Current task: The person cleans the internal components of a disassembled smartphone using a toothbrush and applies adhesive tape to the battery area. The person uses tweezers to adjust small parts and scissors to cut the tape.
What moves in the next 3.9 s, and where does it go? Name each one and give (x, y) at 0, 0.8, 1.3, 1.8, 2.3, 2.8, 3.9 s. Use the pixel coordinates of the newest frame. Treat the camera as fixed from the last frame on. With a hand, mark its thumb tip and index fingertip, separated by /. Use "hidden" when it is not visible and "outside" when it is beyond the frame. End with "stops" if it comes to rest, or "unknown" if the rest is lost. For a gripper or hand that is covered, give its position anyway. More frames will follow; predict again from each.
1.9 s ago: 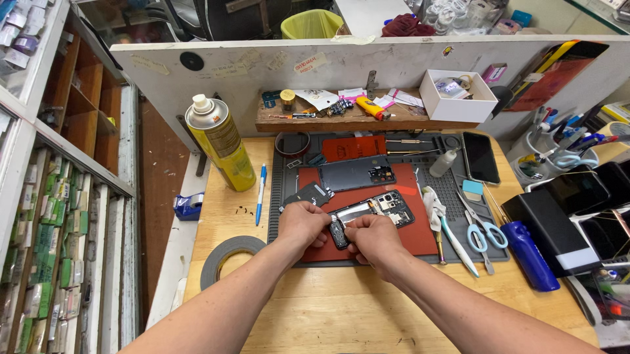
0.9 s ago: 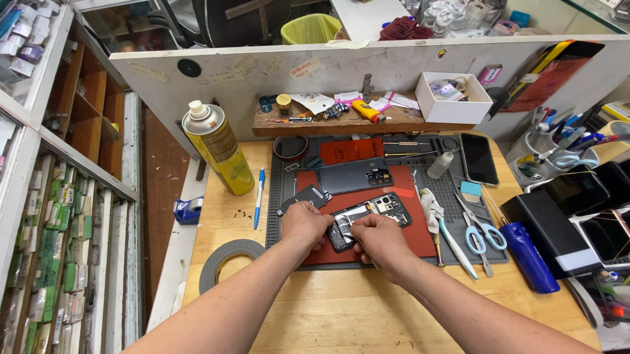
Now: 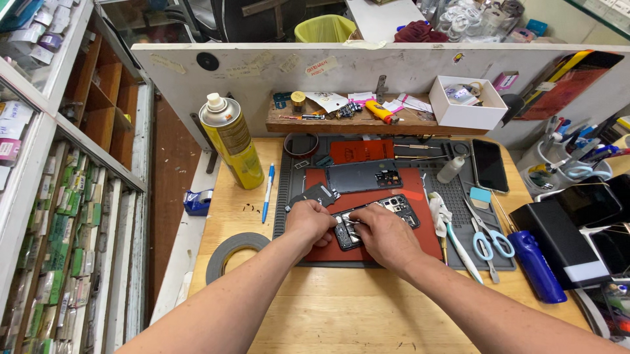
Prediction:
metal tweezers: (351, 222) (350, 226) (350, 225) (350, 225) (348, 223) (345, 222) (343, 245)
left hand: (335, 221)/(328, 220) (336, 222)/(330, 220) (336, 222)/(330, 220) (336, 222)/(330, 220) (336, 222)/(330, 219) (335, 222)/(328, 218) (277, 211)/(278, 212)
right hand: (356, 227)/(353, 218) (356, 230)/(349, 223) (358, 230)/(349, 223) (358, 229)/(350, 223) (356, 226)/(350, 220) (356, 223)/(350, 218) (345, 251)/(342, 242)

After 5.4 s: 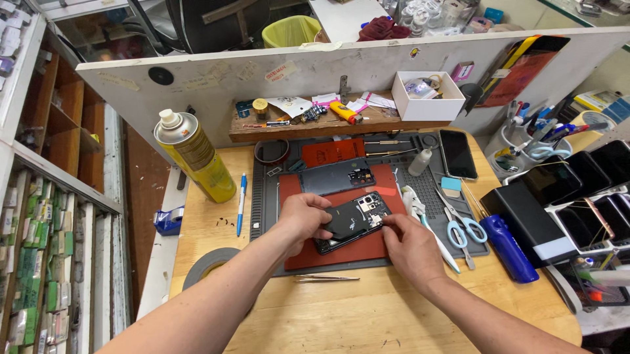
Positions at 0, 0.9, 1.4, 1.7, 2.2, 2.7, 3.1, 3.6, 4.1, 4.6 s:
flat black phone battery: (344, 220) (343, 221) (344, 220) (344, 221) (343, 221) (342, 220) (339, 223) (331, 220) stops
left hand: (330, 217)/(330, 207) (327, 217)/(328, 209) (327, 218)/(328, 210) (328, 218)/(329, 210) (327, 217)/(328, 210) (323, 214)/(323, 209) (301, 216)/(303, 211) (304, 223)/(302, 218) (308, 223)/(305, 219) (316, 225)/(305, 220)
right hand: (385, 228)/(386, 221) (377, 229)/(374, 217) (378, 231)/(372, 218) (380, 233)/(373, 222) (380, 229)/(378, 213) (380, 233)/(371, 217) (372, 233)/(367, 214) (329, 243)/(316, 224) (330, 246)/(319, 224) (333, 240)/(344, 237)

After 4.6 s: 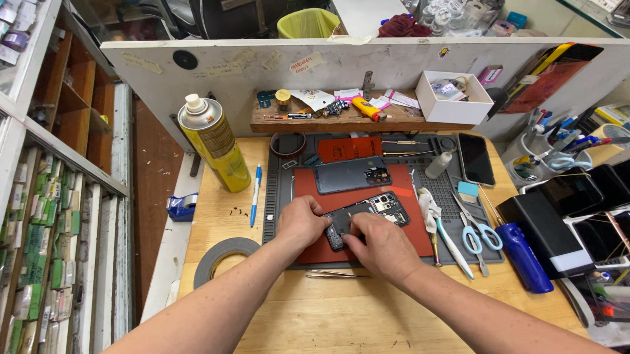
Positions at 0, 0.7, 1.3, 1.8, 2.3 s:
left hand: (329, 222)/(318, 217) (325, 227)/(327, 213) (352, 254)/(335, 222) (347, 252)/(333, 220) (343, 256)/(328, 218)
right hand: (348, 238)/(359, 236) (383, 242)/(382, 239) (380, 251)/(378, 226) (376, 253)/(377, 221) (384, 236)/(387, 212)

